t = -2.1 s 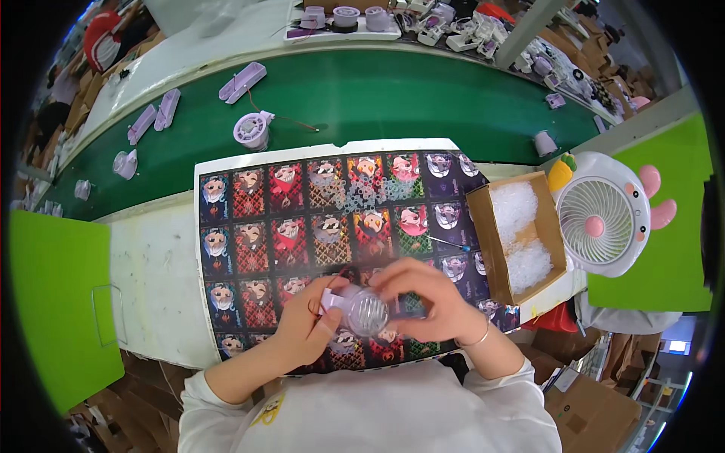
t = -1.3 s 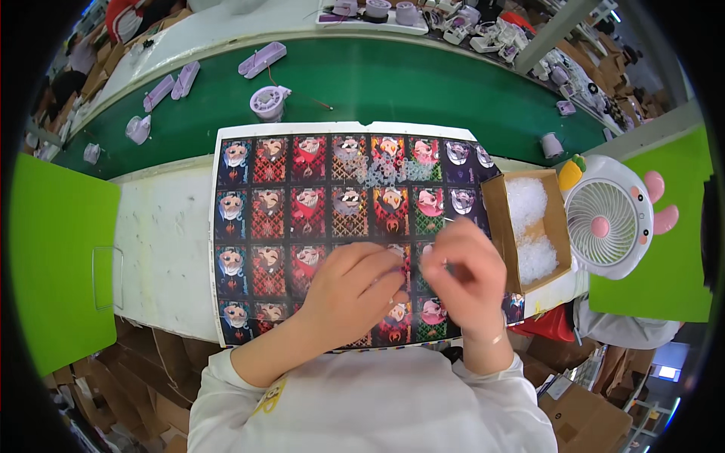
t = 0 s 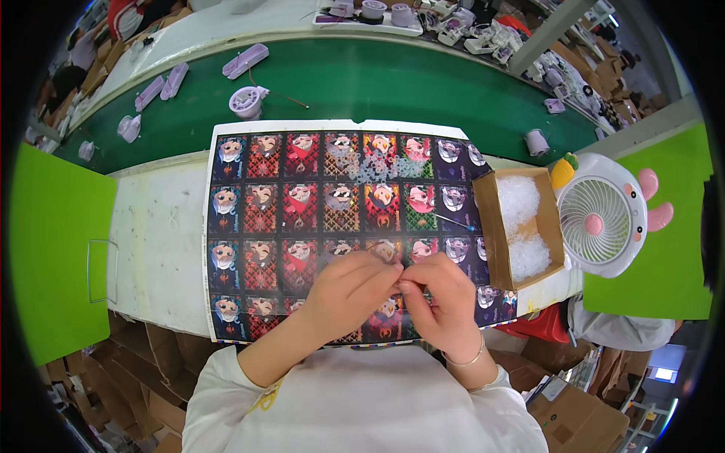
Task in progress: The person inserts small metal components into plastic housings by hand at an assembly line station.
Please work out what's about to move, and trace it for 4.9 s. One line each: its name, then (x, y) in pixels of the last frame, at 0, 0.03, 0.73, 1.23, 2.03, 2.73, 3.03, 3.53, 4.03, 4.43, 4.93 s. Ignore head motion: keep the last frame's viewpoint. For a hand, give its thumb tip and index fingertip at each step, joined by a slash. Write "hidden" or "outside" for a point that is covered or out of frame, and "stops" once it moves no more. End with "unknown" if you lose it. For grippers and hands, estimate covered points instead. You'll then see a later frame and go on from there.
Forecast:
purple fan head housing with wires: hidden hidden (381, 268) (374, 277) (378, 266) (375, 266) (377, 268) (378, 268) (360, 280) (364, 266) (370, 251)
thin metal tool with blue handle: (455, 223) (455, 223) (455, 223) (455, 223) (390, 268) (384, 260) (384, 253) (413, 246) (442, 239) stops
left hand: (390, 286)/(398, 269) (391, 286)/(398, 270) (371, 260)/(384, 241) (371, 263)/(384, 241) (368, 260)/(385, 240) (370, 256)/(383, 235) (372, 253)/(379, 234) (372, 252)/(384, 241) (319, 258)/(335, 248) (356, 286)/(380, 272) (374, 273)/(378, 266)
right hand: (405, 283)/(407, 275) (403, 283)/(405, 276) (427, 239)/(412, 241) (387, 265)/(378, 256) (393, 279)/(396, 273) (395, 266)/(392, 261) (393, 258)/(391, 253) (430, 239)/(432, 239) (380, 287)/(368, 249) (382, 189)/(392, 189) (389, 276)/(394, 274)

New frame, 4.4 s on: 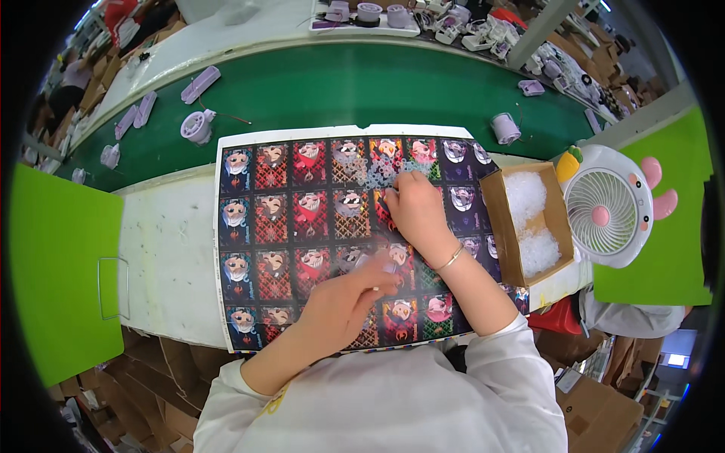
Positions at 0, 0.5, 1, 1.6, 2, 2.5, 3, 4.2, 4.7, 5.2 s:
purple fan head housing with wires: (376, 270) (380, 252) (376, 260) (386, 263) (378, 279) (383, 275) (383, 274) (387, 275) (279, 117) (278, 95)
purple fan head housing with wires: (505, 128) (505, 128) (505, 128) (505, 128) (505, 128) (505, 128) (505, 128) (505, 128) (466, 111) (459, 99)
thin metal tool with blue handle: (453, 239) (453, 239) (453, 239) (453, 239) (453, 239) (424, 252) (397, 265) hidden (465, 227) (465, 227)
left hand: (369, 290)/(393, 275) (388, 277)/(391, 270) (392, 286)/(396, 277) (382, 269)/(382, 252) (381, 265)/(392, 243) (382, 266)/(396, 246) (386, 260)/(393, 240) (383, 267)/(397, 246) (320, 139)/(333, 117) (328, 97)/(329, 89)
right hand: (390, 191)/(399, 191) (402, 279)/(407, 277) (408, 286)/(411, 281) (432, 265)/(430, 266) (398, 263)/(390, 254) (450, 248)/(452, 247) (403, 274)/(400, 268) (454, 243)/(458, 225) (461, 105)/(479, 97) (448, 113)/(464, 94)

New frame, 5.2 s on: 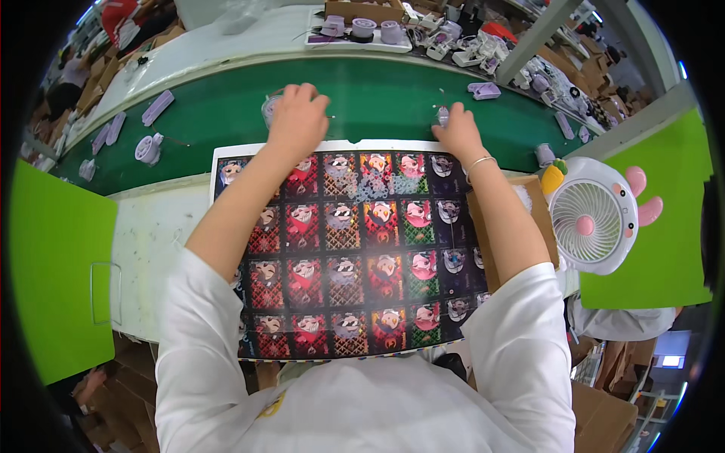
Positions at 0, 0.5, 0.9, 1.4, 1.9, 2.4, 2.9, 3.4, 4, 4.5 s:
purple fan head housing with wires: (274, 110) (203, 135) stops
purple fan head housing with wires: (446, 117) (343, 288) (350, 297) hidden hidden hidden hidden (388, 273) (375, 286) (370, 286)
thin metal tool with blue handle: (453, 237) (453, 237) (453, 237) (453, 237) (453, 237) (453, 237) (453, 237) (453, 237) (451, 230) (392, 284)
left hand: (321, 113)/(323, 106) (311, 283)/(321, 263) (357, 312)/(363, 301) (383, 298)/(387, 286) (394, 285)/(390, 281) (390, 287)/(388, 280) (399, 286)/(408, 266) (385, 277)/(393, 261) (374, 289)/(385, 266) (374, 286)/(385, 264)
right hand: (435, 130)/(452, 111) (355, 311)/(339, 263) (389, 204)/(390, 197) (394, 205)/(397, 200) (413, 293)/(422, 288) (420, 289)/(423, 275) (423, 274)/(426, 258) (399, 272)/(396, 263) (451, 235)/(457, 230) (401, 294)/(405, 290)

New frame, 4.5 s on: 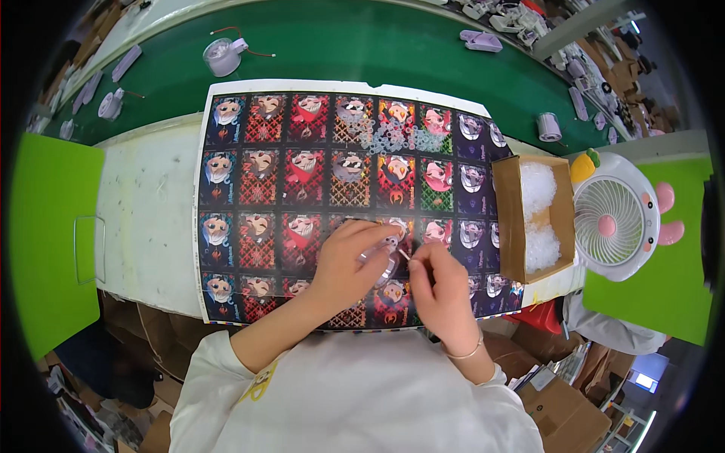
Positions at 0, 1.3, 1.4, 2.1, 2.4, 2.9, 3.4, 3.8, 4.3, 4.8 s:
purple fan head housing with wires: (383, 260) (385, 262) (387, 261) (387, 261) (384, 250) (394, 259) (402, 266) (408, 271) (403, 273) (397, 250)
thin metal tool with blue handle: (406, 256) hidden hidden (484, 216) (484, 216) (484, 216) (484, 216) (484, 216) (484, 216) (449, 227)
left hand: (382, 253)/(397, 229) (382, 237)/(391, 227) (386, 237)/(393, 228) (354, 257)/(354, 244) (397, 275)/(405, 268) (410, 274)/(417, 268) (420, 266)/(423, 260) (404, 251)/(416, 236) (407, 255)/(420, 241) (389, 239)/(410, 220)
right hand: (411, 266)/(416, 262) (449, 224)/(449, 221) (458, 222)/(458, 216) (407, 180)/(403, 165) (417, 215)/(420, 211) (422, 271)/(430, 267) (449, 260)/(453, 259) (454, 239)/(441, 233) (423, 260)/(420, 251) (465, 220)/(467, 220)

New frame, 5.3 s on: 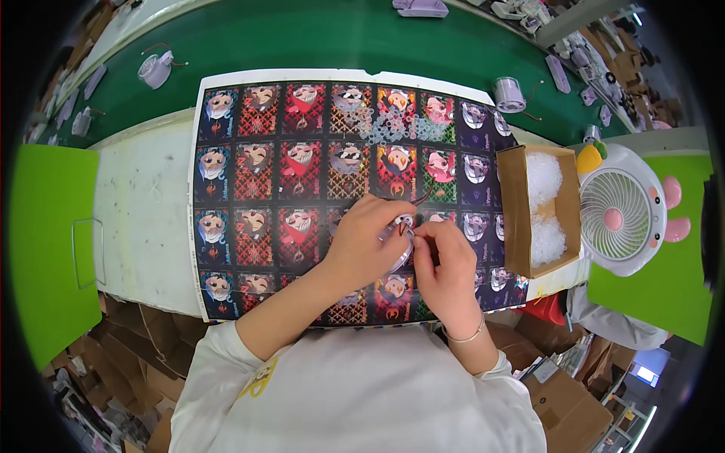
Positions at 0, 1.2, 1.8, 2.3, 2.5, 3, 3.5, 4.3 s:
purple fan head housing with wires: (398, 243) (398, 260) (304, 122) (234, 23) stops
purple fan head housing with wires: (509, 95) (509, 95) (501, 75) (485, 108) (369, 287) (349, 287) (339, 262) hidden
thin metal tool with blue handle: (410, 232) hidden (476, 225) stops
left hand: (401, 233)/(410, 211) (385, 222)/(397, 218) (287, 37)/(288, 29) (349, 187)/(370, 149) (333, 225)/(355, 188) (341, 263)/(345, 239) (338, 258)/(342, 242) (374, 265)/(381, 247)
right hand: (419, 240)/(419, 233) (451, 222)/(448, 219) (481, 85)/(495, 74) (445, 159)/(465, 101) (381, 285)/(380, 261) (398, 140)/(421, 106) (404, 210)/(416, 169) (422, 225)/(419, 213)

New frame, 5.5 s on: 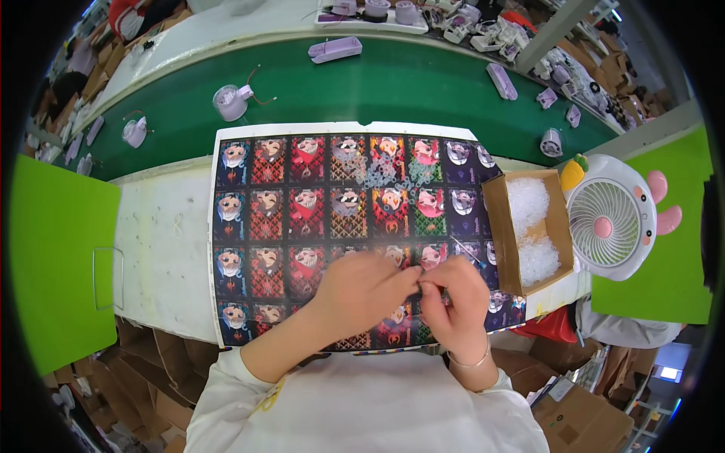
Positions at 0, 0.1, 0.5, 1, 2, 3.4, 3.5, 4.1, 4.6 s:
purple fan head housing with wires: hidden hidden (405, 299) (401, 295) (403, 287) (402, 288) (404, 288) (399, 288) (375, 285)
thin metal tool with blue handle: (468, 253) (468, 253) (468, 253) (468, 253) (410, 279) hidden hidden (459, 252) (459, 252)
left hand: (404, 289)/(408, 270) (403, 283)/(409, 265) (405, 286)/(409, 267) (396, 280)/(408, 253) (398, 274)/(412, 253) (397, 275)/(410, 254) (398, 274)/(410, 256) (388, 277)/(402, 255) (382, 315)/(411, 301)
right hand: (427, 281)/(425, 274) (436, 280)/(435, 276) (427, 270)/(421, 263) (413, 282)/(408, 269) (420, 287)/(417, 280) (429, 271)/(424, 268) (428, 267)/(425, 265) (406, 301)/(416, 265) (388, 214)/(386, 202)

